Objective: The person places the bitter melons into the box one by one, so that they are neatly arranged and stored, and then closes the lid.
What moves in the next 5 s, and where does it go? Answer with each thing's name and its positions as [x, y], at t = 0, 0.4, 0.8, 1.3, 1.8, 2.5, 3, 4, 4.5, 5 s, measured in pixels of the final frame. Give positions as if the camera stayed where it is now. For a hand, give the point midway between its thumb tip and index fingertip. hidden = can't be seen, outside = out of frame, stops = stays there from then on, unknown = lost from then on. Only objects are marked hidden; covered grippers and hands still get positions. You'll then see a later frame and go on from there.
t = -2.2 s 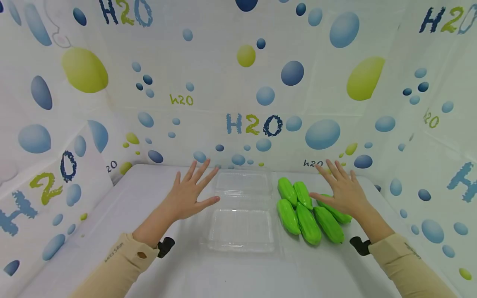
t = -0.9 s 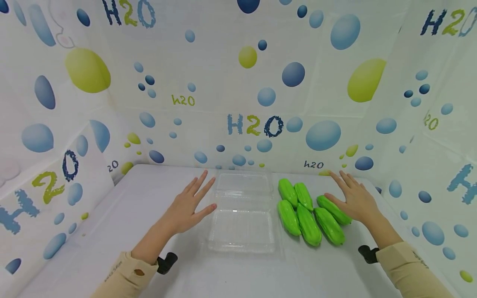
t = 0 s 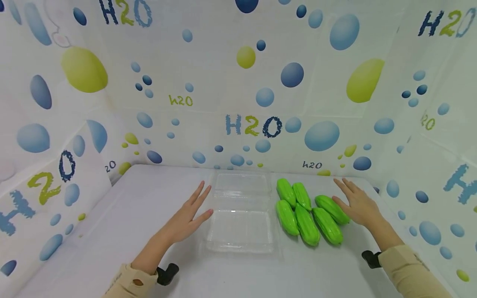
green bitter melon: [332, 210] [332, 210] [332, 210] [332, 210] [332, 210] [332, 210] [332, 209] [333, 206] [334, 201] [331, 197]
left hand: [205, 198] [205, 202] [206, 206] [204, 207] [205, 211] unknown
right hand: [328, 189] [330, 192] [331, 193] [329, 197] [328, 201] [327, 206] [328, 209] [328, 206] [328, 201] [325, 196]

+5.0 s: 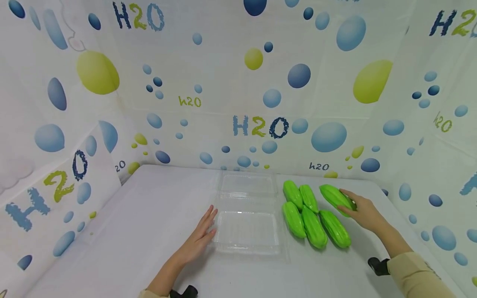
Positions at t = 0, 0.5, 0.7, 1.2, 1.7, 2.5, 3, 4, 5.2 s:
green bitter melon: [338, 199] [329, 196] [326, 195] [319, 194] [311, 194] [291, 194] [285, 198] [272, 202] [252, 217]
right hand: [332, 198] [324, 196] [321, 195] [315, 194] [307, 195] [287, 195] [280, 198] [266, 203] [246, 216]

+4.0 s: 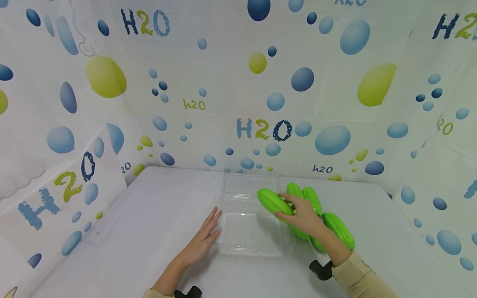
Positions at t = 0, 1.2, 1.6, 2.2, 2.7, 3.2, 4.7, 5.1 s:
green bitter melon: [276, 204] [256, 218] [254, 224] [249, 228] [245, 229] [236, 228] [228, 227] [228, 227]
right hand: [270, 204] [250, 217] [248, 222] [244, 226] [239, 225] [231, 223] [227, 218] [231, 212]

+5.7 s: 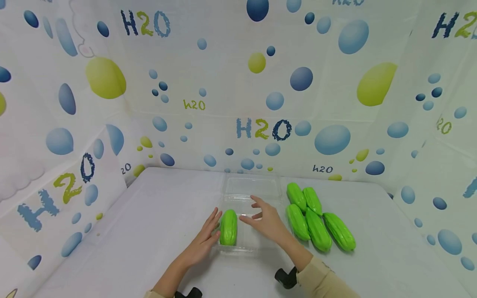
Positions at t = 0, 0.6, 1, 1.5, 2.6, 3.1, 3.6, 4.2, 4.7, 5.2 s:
right hand: [239, 206] [250, 202] [264, 198] [276, 198] [302, 199] [317, 202] [325, 207] [333, 213] [335, 219] [334, 225]

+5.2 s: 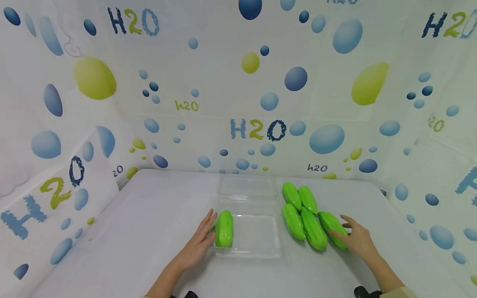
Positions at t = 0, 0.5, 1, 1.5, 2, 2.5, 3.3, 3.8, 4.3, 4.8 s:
green bitter melon: [334, 230] [334, 230] [337, 227] [331, 221] [320, 215] [308, 210] [289, 208] [279, 206] [270, 205] [262, 209]
right hand: [330, 224] [329, 226] [332, 225] [327, 218] [315, 213] [304, 207] [285, 205] [274, 206] [265, 205] [257, 209]

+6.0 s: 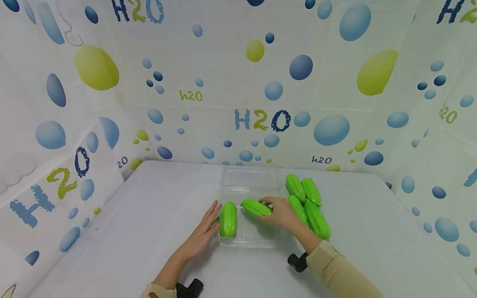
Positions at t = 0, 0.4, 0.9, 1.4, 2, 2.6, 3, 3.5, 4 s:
right hand: [252, 210] [251, 211] [253, 207] [255, 201] [258, 200] [264, 193] [270, 189] [284, 187] [300, 192]

